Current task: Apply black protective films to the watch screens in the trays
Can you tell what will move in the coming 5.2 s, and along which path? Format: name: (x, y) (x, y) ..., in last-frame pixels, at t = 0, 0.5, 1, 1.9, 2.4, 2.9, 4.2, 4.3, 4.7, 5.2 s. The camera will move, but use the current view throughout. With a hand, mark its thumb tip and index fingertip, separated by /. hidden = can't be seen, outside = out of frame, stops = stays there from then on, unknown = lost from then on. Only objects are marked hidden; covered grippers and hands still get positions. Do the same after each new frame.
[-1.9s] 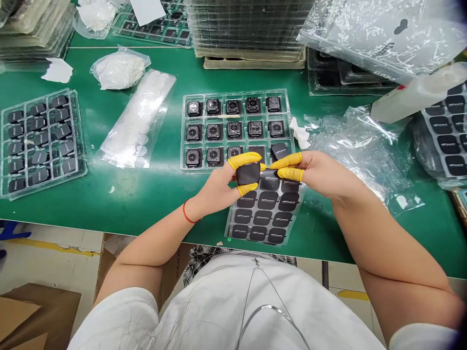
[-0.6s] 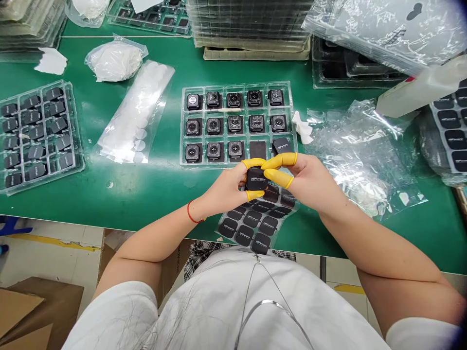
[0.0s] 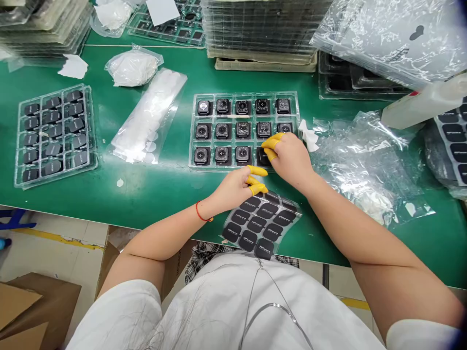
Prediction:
black smartwatch body: (243, 155) (254, 148) (262, 172) (261, 177) (260, 171) (257, 171) (262, 179) (264, 179) (249, 152) (248, 152)
clear sheet of black films: (260, 223) (257, 221) (267, 215) (258, 223) (265, 213) (270, 217) (265, 224) (265, 224) (250, 228) (250, 227)
small white wiping cloth: (309, 136) (309, 136) (309, 136) (258, 182) (290, 136) stops
black protective film with logo: hidden hidden hidden hidden hidden (270, 175) (263, 179) (263, 179) (249, 152) (248, 152)
left hand: (260, 186)/(265, 174) (261, 182)/(260, 168) (270, 185)/(267, 162) (269, 194)/(271, 168) (269, 187)/(264, 157) (270, 186)/(264, 160) (270, 193)/(270, 166) (271, 196)/(272, 170) (265, 193)/(267, 180) (272, 191)/(269, 198)
right hand: (266, 147)/(261, 148) (261, 146)/(250, 140) (322, 140)/(314, 136) (259, 182)/(253, 187) (267, 174)/(261, 173) (280, 169)/(278, 169) (270, 175)/(269, 170) (262, 185)/(265, 163) (253, 142)/(248, 144) (229, 156)/(220, 152)

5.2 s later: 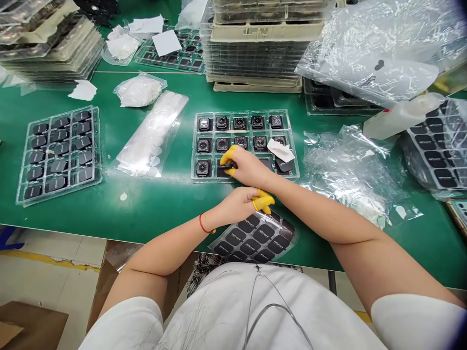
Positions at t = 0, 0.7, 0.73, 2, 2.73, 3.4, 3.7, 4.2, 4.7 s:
black smartwatch body: (227, 167) (265, 186) (265, 185) (250, 172) (242, 164) (241, 165) (242, 162) (265, 188) (265, 190)
clear sheet of black films: (254, 236) (268, 229) (268, 228) (277, 203) (267, 190) (267, 194) (270, 197) (269, 227) (267, 227)
left hand: (273, 200)/(271, 207) (275, 200)/(269, 176) (274, 200)/(270, 176) (263, 184)/(248, 158) (255, 180)/(240, 150) (256, 182)/(239, 147) (256, 173)/(241, 150) (272, 202)/(270, 176) (271, 204)/(271, 178)
right hand: (230, 168)/(222, 164) (286, 169)/(280, 172) (295, 163)/(291, 162) (285, 177)/(282, 159) (295, 163)/(290, 175) (289, 170)/(280, 165) (297, 164)/(296, 161) (272, 182)/(267, 182) (270, 183)/(266, 183)

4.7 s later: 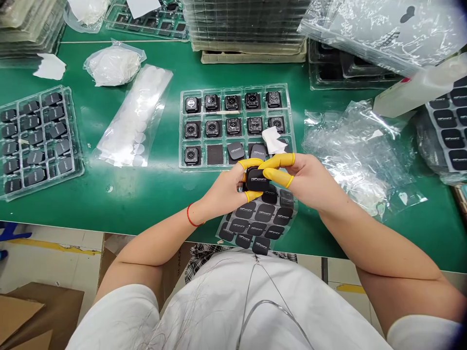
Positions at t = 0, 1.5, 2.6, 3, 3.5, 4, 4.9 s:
black smartwatch body: (255, 179) hidden (214, 153) stops
black smartwatch body: (192, 156) (194, 155) (249, 170) (251, 170) (253, 181) (243, 162) (249, 171)
clear sheet of black films: (258, 219) (264, 230) (258, 214) (260, 214) (258, 221) (258, 201) (256, 218)
small white wiping cloth: (274, 141) (274, 141) (274, 141) (266, 148) (250, 168) (264, 144) (264, 144)
black protective film with logo: (258, 180) hidden (214, 153) stops
left hand: (262, 193)/(263, 165) (260, 202)/(266, 203) (258, 180)/(255, 157) (261, 184)/(256, 157) (262, 193)/(261, 166) (254, 177)/(246, 148) (257, 185)/(255, 159)
right hand: (261, 171)/(257, 172) (199, 153)/(196, 149) (321, 127)/(320, 121) (263, 154)/(257, 154) (254, 172)/(245, 173) (272, 172)/(264, 165) (272, 165)/(271, 163)

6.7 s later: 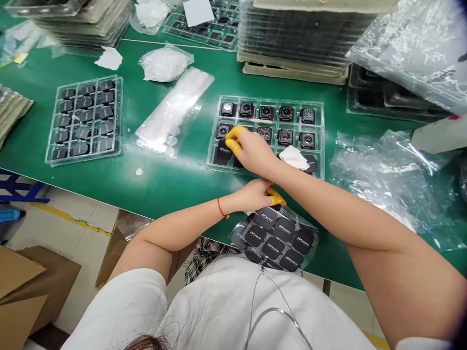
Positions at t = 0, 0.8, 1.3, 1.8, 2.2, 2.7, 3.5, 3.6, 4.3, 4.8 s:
black smartwatch body: (224, 131) (270, 168) (286, 193) (281, 183) (281, 186) (274, 166) (279, 180) (281, 182) (281, 183) (289, 162)
clear sheet of black films: (275, 238) (280, 222) (282, 237) (281, 224) (280, 225) (292, 206) (279, 224) (279, 225) (278, 225) (280, 228)
small white wiping cloth: (293, 157) (293, 157) (293, 157) (291, 157) (282, 172) (297, 151) (292, 147) stops
black protective film with logo: hidden hidden hidden hidden hidden hidden (291, 180) (286, 182) (282, 183) (289, 162)
left hand: (277, 202)/(286, 195) (288, 183)/(280, 161) (298, 207)/(296, 173) (289, 198)/(286, 173) (288, 198)/(289, 172) (284, 181)/(278, 154) (287, 195)/(288, 170) (286, 197)/(289, 172) (285, 198)/(288, 173) (285, 194)/(283, 164)
right hand: (231, 144)/(227, 143) (283, 170)/(270, 162) (291, 191)/(286, 195) (294, 161)/(289, 152) (285, 181)/(277, 182) (300, 164)/(296, 157) (296, 173)/(294, 173) (291, 175)/(290, 175) (290, 177)/(286, 177) (293, 149)/(282, 145)

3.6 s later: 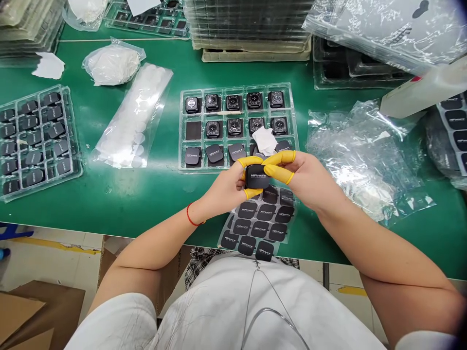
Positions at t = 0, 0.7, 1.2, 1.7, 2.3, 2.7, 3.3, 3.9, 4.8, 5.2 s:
black smartwatch body: (255, 176) (255, 177) (258, 154) (193, 131) stops
black smartwatch body: (214, 129) (214, 129) (214, 129) (211, 129) (239, 160) (253, 182) (252, 179) (250, 174) (230, 155) (226, 150)
clear sheet of black films: (258, 222) (257, 222) (261, 224) (251, 230) (253, 217) (256, 228) (257, 219) (261, 221) (263, 185) (256, 189)
small white wiping cloth: (265, 141) (265, 141) (265, 141) (265, 141) (265, 141) (265, 141) (265, 141) (254, 157) (258, 145) (258, 145)
black protective film with logo: (258, 176) (256, 177) (258, 154) (193, 131) stops
left hand: (262, 191)/(261, 164) (261, 192)/(260, 165) (261, 187)/(255, 156) (260, 198)/(268, 182) (254, 170)/(245, 149) (266, 195)/(255, 150) (264, 193)/(258, 165) (261, 189)/(257, 164) (249, 170)/(234, 138) (247, 164)/(230, 135)
right hand: (261, 168)/(261, 168) (261, 171)/(259, 170) (258, 140)/(249, 137) (202, 122)/(204, 123) (250, 159)/(237, 157) (258, 171)/(253, 170) (314, 129)/(313, 126) (253, 176)/(244, 180) (286, 140)/(287, 165) (279, 156)/(278, 150)

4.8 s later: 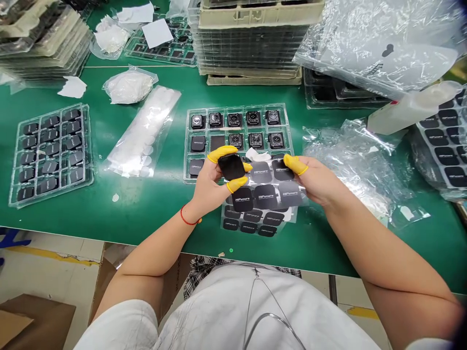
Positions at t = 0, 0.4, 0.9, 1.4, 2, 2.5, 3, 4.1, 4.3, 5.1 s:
black smartwatch body: (231, 166) (228, 162) (249, 181) (253, 189) (253, 187) (218, 140) stops
black smartwatch body: (236, 140) (236, 140) (236, 140) (236, 140) (236, 140) (235, 141) (234, 141) (251, 184) (247, 180) (237, 167)
clear sheet of black films: (261, 194) (256, 198) (262, 225) (260, 227) (260, 228) (254, 224) (256, 236) (251, 229) (249, 227) (257, 205)
small white wiping cloth: (257, 156) (257, 156) (257, 156) (257, 156) (257, 156) (257, 156) (257, 156) (251, 155) (255, 169) (254, 153)
black protective film with logo: hidden (278, 170) (267, 182) (255, 189) (254, 187) (218, 140) stops
left hand: (248, 180)/(235, 152) (247, 175)/(231, 149) (261, 194)/(254, 169) (261, 201)/(260, 175) (260, 201)/(260, 176) (244, 196)/(257, 177) (245, 182)/(247, 168) (262, 197)/(258, 172) (257, 194)/(255, 169) (250, 180)/(238, 153)
right hand: (281, 154)/(284, 176) (276, 168)/(275, 162) (273, 173)/(272, 172) (259, 182)/(257, 181) (255, 186)/(254, 170) (225, 130)/(219, 127) (239, 140)/(240, 136) (257, 162)/(252, 158) (253, 175)/(251, 176) (265, 176)/(260, 171)

